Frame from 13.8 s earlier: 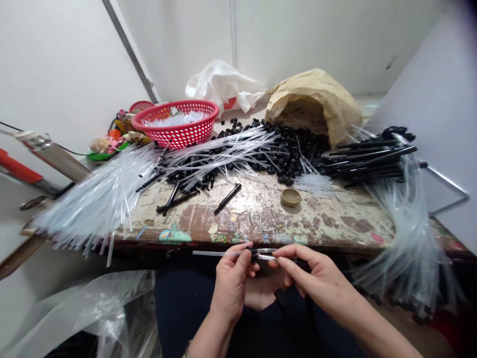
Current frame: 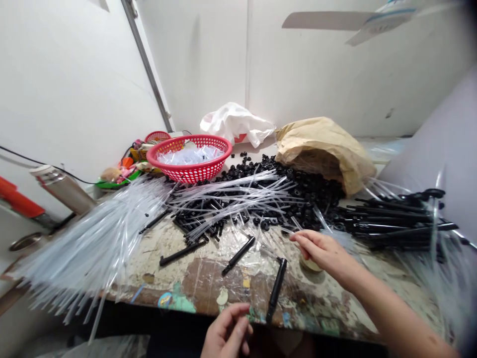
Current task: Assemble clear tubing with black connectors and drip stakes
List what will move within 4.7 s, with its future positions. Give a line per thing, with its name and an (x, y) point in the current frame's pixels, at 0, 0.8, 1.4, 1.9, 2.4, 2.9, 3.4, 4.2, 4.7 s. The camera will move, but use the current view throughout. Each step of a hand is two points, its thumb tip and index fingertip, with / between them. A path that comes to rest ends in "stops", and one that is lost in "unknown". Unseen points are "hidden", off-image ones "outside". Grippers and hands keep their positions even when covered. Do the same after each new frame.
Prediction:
long clear tube with black connector: (246, 318) (251, 281) (258, 300) (247, 294) (246, 301) (247, 304) (255, 314) (261, 310) (276, 304)
short clear tube piece: hidden (323, 253) (325, 262) (274, 295) (260, 305) (258, 311) (264, 315) (269, 313) hidden
left hand: (246, 313)/(248, 299) (258, 297)/(260, 284) (268, 312)/(261, 287) (251, 299)/(245, 281) (243, 297)/(246, 290) (248, 303)/(247, 295) (253, 306)/(258, 300) (262, 314)/(260, 293) (289, 319)/(284, 292)
right hand: (297, 237)/(296, 251) (338, 264)/(323, 253) (332, 266)/(327, 266) (289, 301)/(281, 302) (275, 311)/(264, 311) (271, 320)/(260, 319) (274, 320)/(265, 325) (277, 317)/(268, 326) (292, 306)/(276, 291)

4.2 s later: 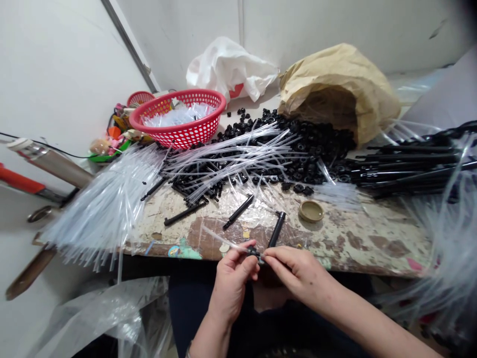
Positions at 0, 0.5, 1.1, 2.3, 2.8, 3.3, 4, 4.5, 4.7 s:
long clear tube with black connector: (254, 255) (268, 249) (284, 262) (278, 268) (279, 270) (272, 265) (275, 265) (267, 268) (258, 267)
left hand: (255, 258)/(254, 242) (279, 260)/(276, 239) (290, 270)/(292, 249) (281, 264)/(286, 255) (279, 266)/(287, 257) (270, 261)/(275, 249) (283, 275)/(279, 252) (260, 268)/(257, 251) (243, 264)/(241, 253)
right hand: (269, 259)/(260, 266) (283, 250)/(269, 239) (295, 267)/(282, 248) (286, 274)/(277, 252) (289, 274)/(278, 252) (287, 272)/(275, 252) (286, 274)/(278, 276) (287, 251)/(277, 245) (277, 225)/(279, 206)

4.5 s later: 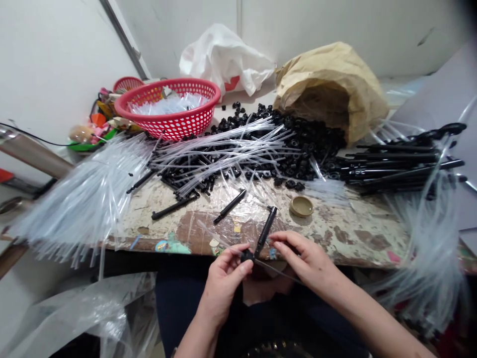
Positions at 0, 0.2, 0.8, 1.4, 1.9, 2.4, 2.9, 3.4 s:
long clear tube with black connector: (257, 262) (248, 262) (248, 263) (270, 269) (276, 259) (265, 252) (259, 253) (258, 255)
black drip stake: (265, 231) (264, 232) (266, 229) (357, 240) (368, 253) (320, 271) (300, 267) (294, 264)
short clear tube piece: hidden hidden hidden hidden (312, 205) (279, 246) (266, 246) (264, 248)
left hand: (250, 262)/(248, 246) (233, 258)/(231, 247) (230, 259)/(233, 250) (245, 255)/(248, 252) (253, 256)/(251, 247) (248, 241)/(250, 236) (247, 243)/(251, 241) (249, 246)/(254, 242)
right hand: (277, 245)/(268, 239) (269, 219)/(271, 200) (264, 205)/(259, 197) (327, 204)/(323, 198) (318, 202)/(312, 204) (294, 241)/(286, 241) (279, 249)/(272, 250) (272, 255)/(267, 254)

